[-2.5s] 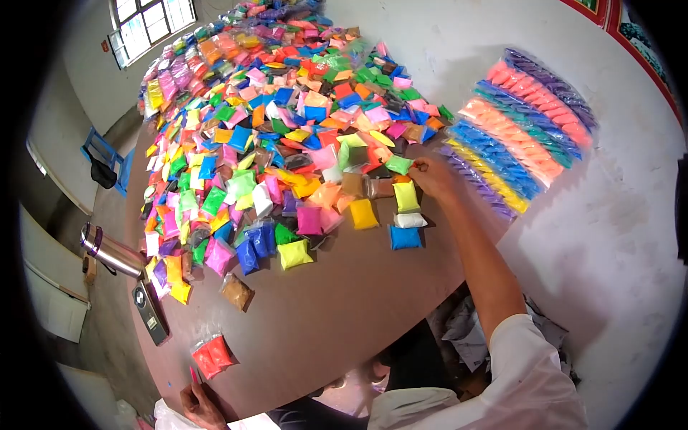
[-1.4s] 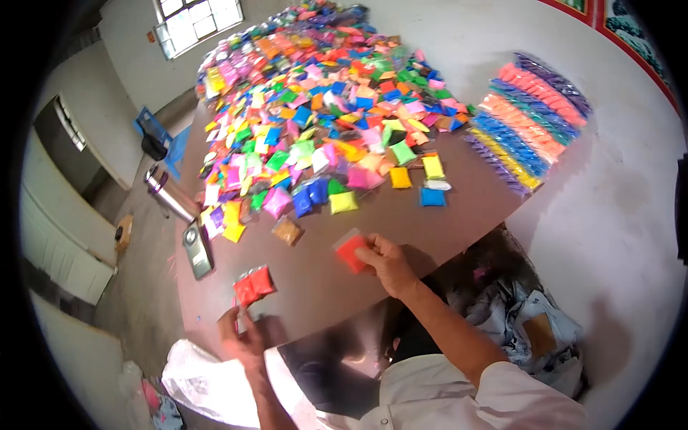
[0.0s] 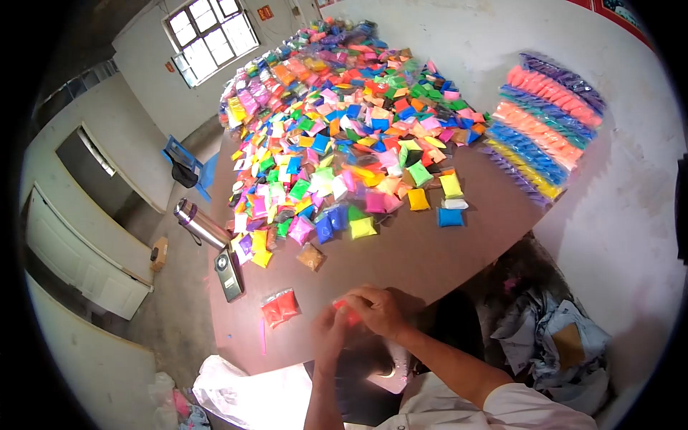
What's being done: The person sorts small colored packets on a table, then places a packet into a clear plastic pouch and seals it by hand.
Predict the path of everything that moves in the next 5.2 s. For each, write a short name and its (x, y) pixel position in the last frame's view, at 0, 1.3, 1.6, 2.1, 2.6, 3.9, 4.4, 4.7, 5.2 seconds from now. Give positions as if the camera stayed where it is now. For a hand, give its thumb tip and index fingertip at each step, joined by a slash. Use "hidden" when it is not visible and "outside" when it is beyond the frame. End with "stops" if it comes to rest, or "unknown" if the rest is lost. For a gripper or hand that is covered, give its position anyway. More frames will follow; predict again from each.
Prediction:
left hand: (344, 306)/(348, 313) (347, 308)/(351, 308) (355, 310)/(355, 307) (356, 311)/(353, 305) (352, 311)/(351, 305) (333, 307)/(339, 309) (326, 307)/(332, 308) (337, 308)/(341, 307) (340, 308)/(345, 310)

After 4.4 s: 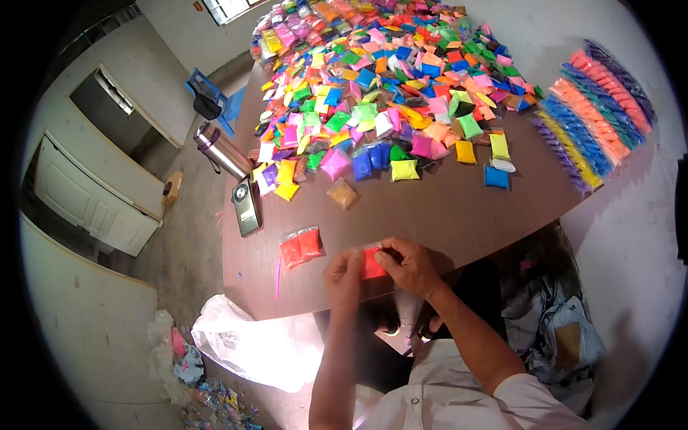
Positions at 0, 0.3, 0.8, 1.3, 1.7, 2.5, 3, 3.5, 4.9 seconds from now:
red packet in clear pouch: (373, 262) (374, 260) (376, 253) (378, 248) (381, 244) (375, 255) (372, 255) (374, 259) (378, 268)
left hand: (357, 251)/(363, 254) (370, 254)/(373, 253) (375, 254)/(378, 257) (378, 255)/(382, 254) (379, 258)/(381, 253) (387, 264)/(381, 255) (384, 261)/(380, 256) (377, 258)/(377, 254) (363, 254)/(368, 255)
right hand: (379, 254)/(380, 249) (383, 251)/(382, 245) (386, 246)/(384, 242) (386, 247)/(387, 239) (390, 246)/(390, 234) (384, 253)/(382, 247) (383, 251)/(381, 245) (384, 253)/(381, 248) (382, 251)/(381, 251)

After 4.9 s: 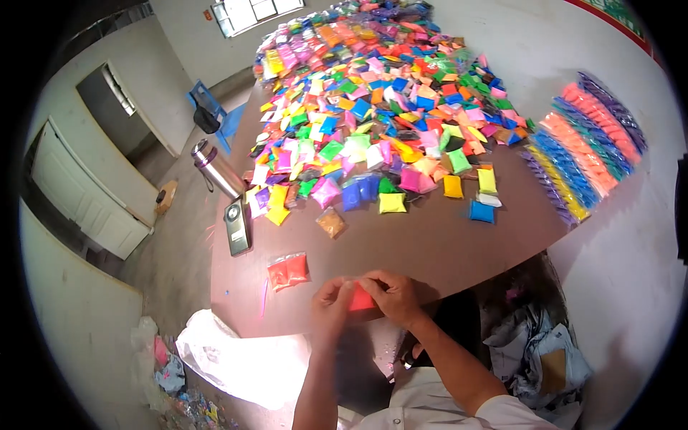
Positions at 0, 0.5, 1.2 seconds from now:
red packet in clear pouch: (361, 297) (360, 289) (354, 281)

